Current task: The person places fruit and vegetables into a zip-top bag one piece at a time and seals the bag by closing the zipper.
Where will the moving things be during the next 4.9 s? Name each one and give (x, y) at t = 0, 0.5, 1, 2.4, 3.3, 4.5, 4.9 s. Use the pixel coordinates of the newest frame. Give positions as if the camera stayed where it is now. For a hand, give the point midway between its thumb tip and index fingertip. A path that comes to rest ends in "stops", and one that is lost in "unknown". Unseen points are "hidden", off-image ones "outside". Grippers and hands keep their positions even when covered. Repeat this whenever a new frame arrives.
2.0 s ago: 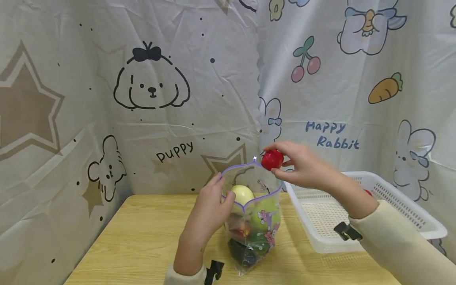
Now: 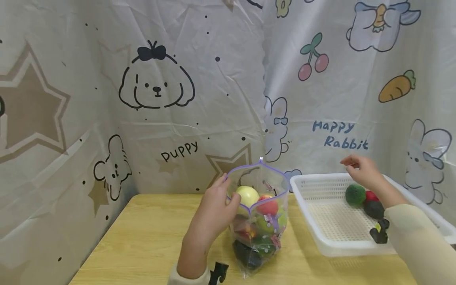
green avocado: (356, 196) (351, 200) (349, 204) (305, 150) (262, 175) (260, 222) (260, 222)

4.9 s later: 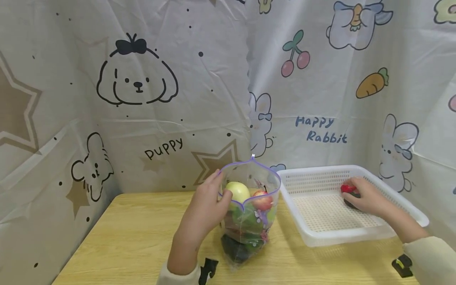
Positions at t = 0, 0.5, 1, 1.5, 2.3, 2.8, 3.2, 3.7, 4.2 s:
black avocado: (353, 200) (354, 202) (352, 203) (353, 202) (351, 210) (333, 181) (299, 167) (267, 169) (260, 189)
right hand: (333, 189) (337, 200) (334, 200) (341, 201) (334, 206) (318, 179) (285, 163) (254, 165) (258, 168)

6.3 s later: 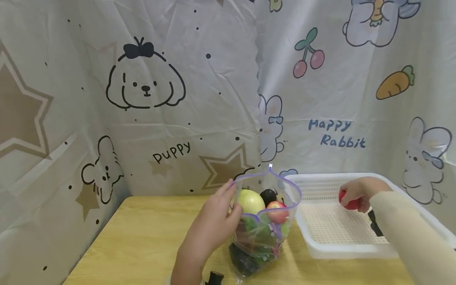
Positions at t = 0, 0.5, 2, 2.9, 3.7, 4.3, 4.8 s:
clear zip-top bag with purple zipper: (261, 224) (262, 225) (256, 229) (252, 234) (247, 236) (246, 233) (260, 230)
red-yellow apple with stem: (277, 211) (277, 211) (277, 211) (269, 205) (260, 211) (265, 203) (268, 197)
green avocado: (259, 228) (259, 228) (259, 228) (263, 234) (266, 250) (276, 235) (287, 225)
black avocado: (269, 197) (269, 197) (269, 197) hidden (245, 206) (224, 214) (238, 221)
deep red apple: (349, 199) (315, 150) (245, 203) (248, 210) (248, 221) (258, 215) (258, 204)
left hand: (232, 191) (234, 189) (230, 186) (234, 194) (212, 179) (204, 178) (225, 194)
right hand: (330, 200) (301, 155) (268, 195) (264, 211) (261, 236) (287, 209) (282, 197)

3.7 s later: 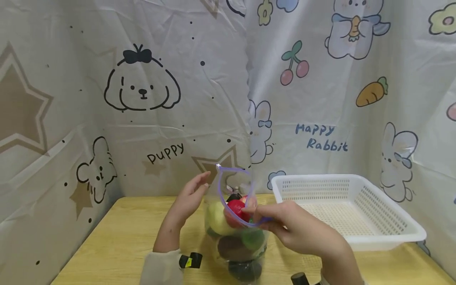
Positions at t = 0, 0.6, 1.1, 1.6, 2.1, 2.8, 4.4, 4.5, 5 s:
clear zip-top bag with purple zipper: (236, 224) (235, 225) (248, 222) (246, 222) (246, 223) (245, 226) (252, 230) (253, 230) (244, 234)
red-yellow apple with stem: (248, 203) (253, 196) (256, 192) (251, 199) (250, 201) (250, 204) hidden hidden hidden
green avocado: (253, 237) (263, 225) (273, 216) (271, 213) (272, 215) (271, 212) (278, 224) (278, 224) (283, 219)
black avocado: (234, 198) (215, 208) (229, 214) hidden hidden hidden hidden hidden hidden
deep red apple: (237, 212) (247, 209) (247, 199) (222, 214) (221, 217) (221, 219) (216, 238) (217, 237) (223, 231)
left hand: (205, 176) (197, 175) (217, 189) (199, 188) (201, 189) (196, 198) (197, 221) (197, 221) (194, 217)
right hand: (249, 224) (272, 201) (268, 191) (285, 188) (286, 191) (288, 189) (204, 218) (206, 217) (220, 211)

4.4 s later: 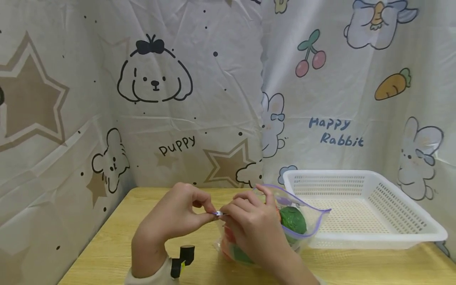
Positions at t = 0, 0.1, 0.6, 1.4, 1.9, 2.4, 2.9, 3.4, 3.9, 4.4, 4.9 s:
clear zip-top bag with purple zipper: (267, 226) (268, 226) (259, 229) (259, 228) (259, 228) (259, 227) (258, 226) (258, 226) (257, 225) (257, 225) (252, 225)
green avocado: (292, 220) (292, 220) (298, 216) hidden hidden hidden (286, 212) (286, 210) (285, 209) (284, 209) (280, 209)
deep red apple: (230, 232) (231, 231) (237, 225) (236, 222) (235, 220) (234, 217) (233, 216) (233, 215) (233, 214) (231, 215) (227, 215)
left hand: (212, 215) (211, 214) (208, 210) (208, 204) (207, 201) (204, 199) (203, 198) (202, 199) (201, 199) (199, 198) (196, 197)
right hand: (219, 212) (221, 211) (235, 205) (245, 199) (256, 196) (263, 193) (271, 192) (277, 191) (286, 190) (291, 188) (293, 188)

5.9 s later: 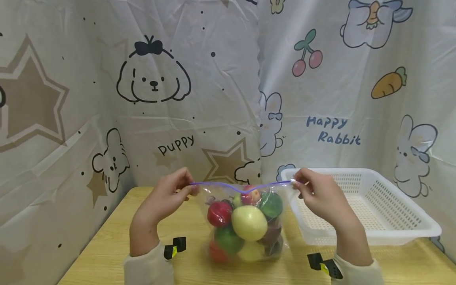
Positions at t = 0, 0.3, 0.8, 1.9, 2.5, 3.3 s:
clear zip-top bag with purple zipper: (245, 222) (244, 218) (244, 216) (240, 207) (244, 205) (243, 204)
red-yellow apple with stem: (250, 196) (249, 191) (250, 189) (241, 180) (252, 179) (252, 179)
green avocado: (271, 204) (269, 198) (267, 196) (257, 179) (266, 182) (266, 183)
deep red apple: (219, 214) (219, 207) (220, 203) (216, 190) (222, 183) (223, 182)
left hand: (191, 186) (196, 175) (201, 173) (234, 196) (245, 206) (248, 208)

